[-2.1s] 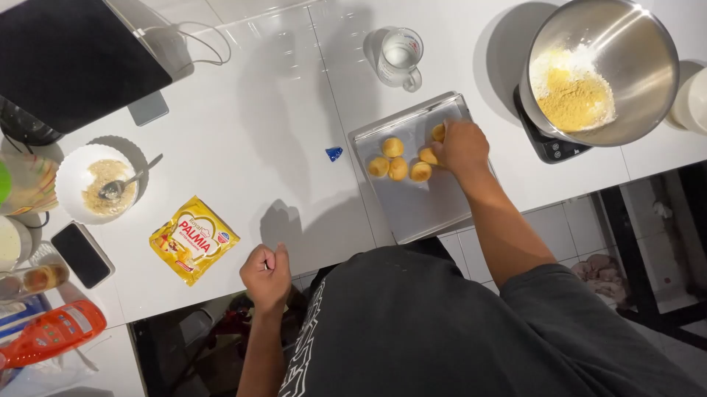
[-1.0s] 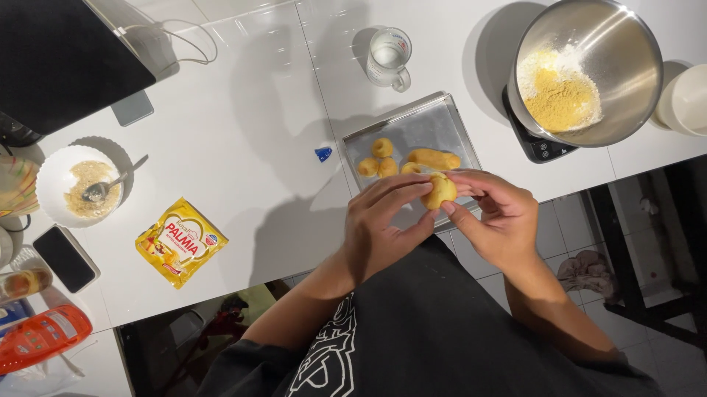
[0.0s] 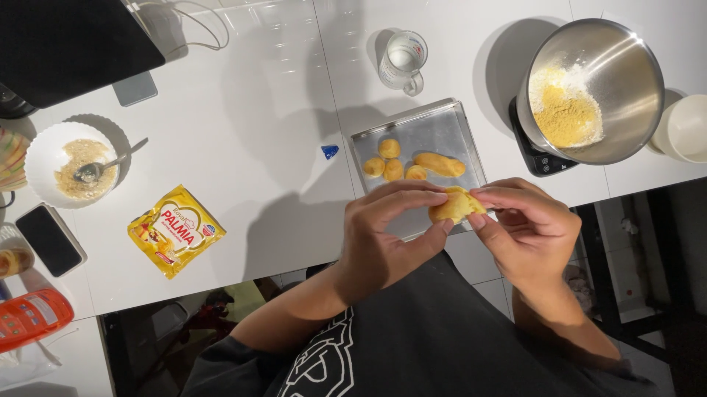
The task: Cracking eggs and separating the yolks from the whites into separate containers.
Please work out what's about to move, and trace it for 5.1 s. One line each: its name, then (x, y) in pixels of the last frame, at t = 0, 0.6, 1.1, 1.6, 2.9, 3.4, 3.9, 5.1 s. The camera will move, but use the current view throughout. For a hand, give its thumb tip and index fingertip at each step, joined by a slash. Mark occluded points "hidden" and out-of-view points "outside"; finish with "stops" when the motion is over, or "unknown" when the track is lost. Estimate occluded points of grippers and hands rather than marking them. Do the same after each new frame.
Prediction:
small round bread roll: (456, 206) (463, 210) (464, 215) (458, 219) (420, 214) (408, 197) stops
left hand: (451, 221)/(447, 196) (444, 222)/(444, 199) (433, 217)/(442, 198) (430, 220)/(444, 202) (417, 209)/(413, 208) (404, 212)/(401, 206) (481, 260)/(479, 254) (265, 265)/(261, 254)
right hand: (470, 211)/(477, 196) (488, 215)/(483, 198) (504, 227)/(490, 208) (522, 222)/(493, 209) outside unknown

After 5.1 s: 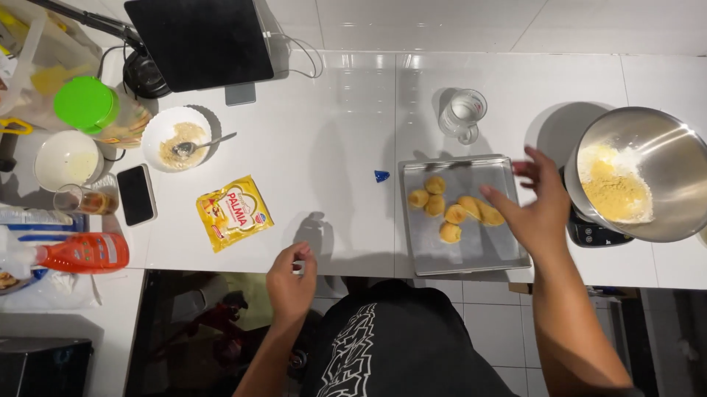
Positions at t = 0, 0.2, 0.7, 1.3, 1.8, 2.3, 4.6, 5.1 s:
clear glass mug: (463, 114) (463, 114) (455, 118) (341, 149) (305, 169) (310, 157) stops
left hand: (307, 257)/(307, 246) (268, 266)/(265, 257) (228, 321)/(222, 315) (221, 336)/(216, 330) (207, 332)/(201, 330) (262, 258)/(260, 255) outside outside
right hand: (488, 191)/(527, 151) (452, 133)/(501, 85) (441, 131)/(467, 98) (343, 171)/(347, 132) (308, 192)/(307, 153) (367, 240)/(381, 219) outside unknown

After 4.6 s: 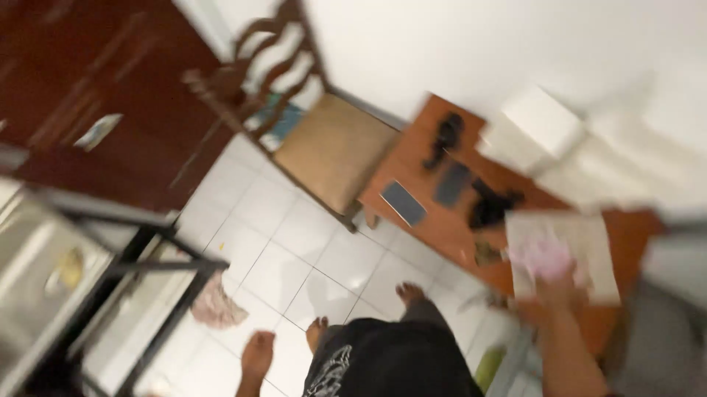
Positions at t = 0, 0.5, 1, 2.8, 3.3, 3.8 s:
pink and white cloth: (541, 256) hidden hidden outside outside outside
left hand: (270, 329)/(276, 333) outside outside unknown

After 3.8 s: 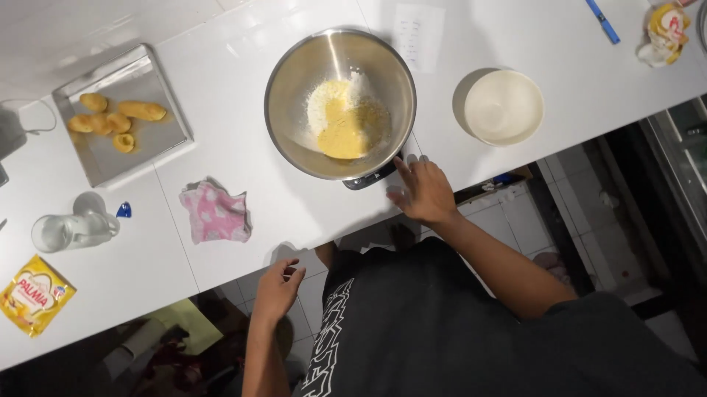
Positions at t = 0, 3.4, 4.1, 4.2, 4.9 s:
thin plastic bag of eggs: hidden outside (511, 14) (512, 10) (501, 21)
left hand: (301, 268)/(299, 261) (437, 286)/(431, 288) (437, 237)/(428, 231) (436, 243)/(429, 238) (431, 282)/(426, 278)
right hand: (388, 192)/(395, 156) outside (542, 20)/(544, 30) (555, 24)/(560, 42) (504, 32)/(504, 28)

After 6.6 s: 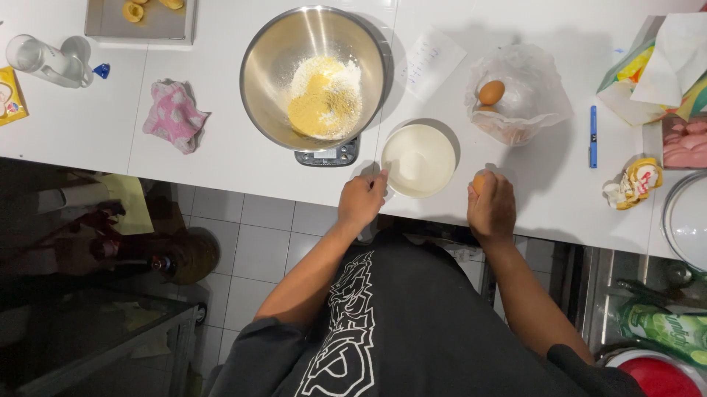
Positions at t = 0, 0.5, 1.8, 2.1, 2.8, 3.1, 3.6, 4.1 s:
brown egg: (482, 183) (480, 178) (424, 162) (426, 158) (426, 152) (422, 150) (422, 148) (424, 154)
left hand: (383, 173)/(383, 188) (360, 187)/(363, 195) (418, 171)/(423, 152) (422, 169)/(428, 148) (429, 168)/(424, 146) (423, 168)/(418, 144) (425, 162)/(415, 142) (424, 151)/(418, 142)
right hand: (470, 187)/(486, 172) (471, 181)/(488, 163) (428, 171)/(416, 151) (429, 166)/(416, 149) (425, 169)/(428, 146) (420, 167)/(420, 142) (424, 162)/(420, 145) (432, 157)/(426, 147)

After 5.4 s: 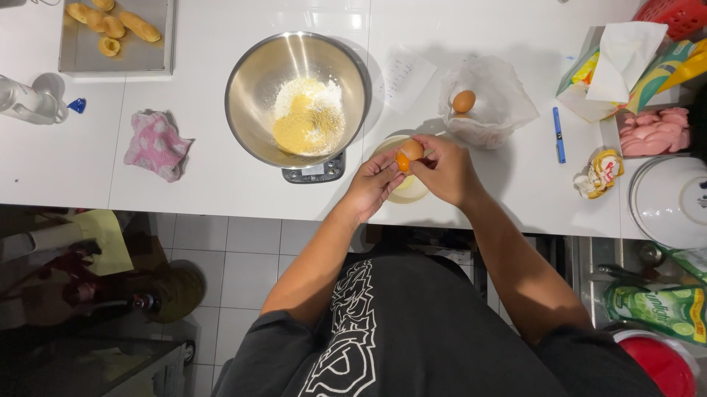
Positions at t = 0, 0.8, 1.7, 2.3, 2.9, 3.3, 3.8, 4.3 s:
brown egg: (408, 156) (405, 158) (406, 159) (414, 156) (427, 154) (426, 145) (421, 146) (416, 148)
left hand: (397, 164)/(403, 149) (394, 160)/(401, 143) (395, 162)/(400, 147) (389, 154)/(389, 142) (387, 165)/(387, 155) (384, 162)/(386, 149) (390, 160)/(394, 146) (396, 160)/(404, 152)
right hand: (414, 165)/(415, 142) (430, 148)/(434, 118) (419, 159)/(417, 153) (426, 155)/(423, 148) (441, 151)/(430, 147) (442, 140)/(431, 137) (437, 138)/(428, 136) (431, 144)/(422, 139)

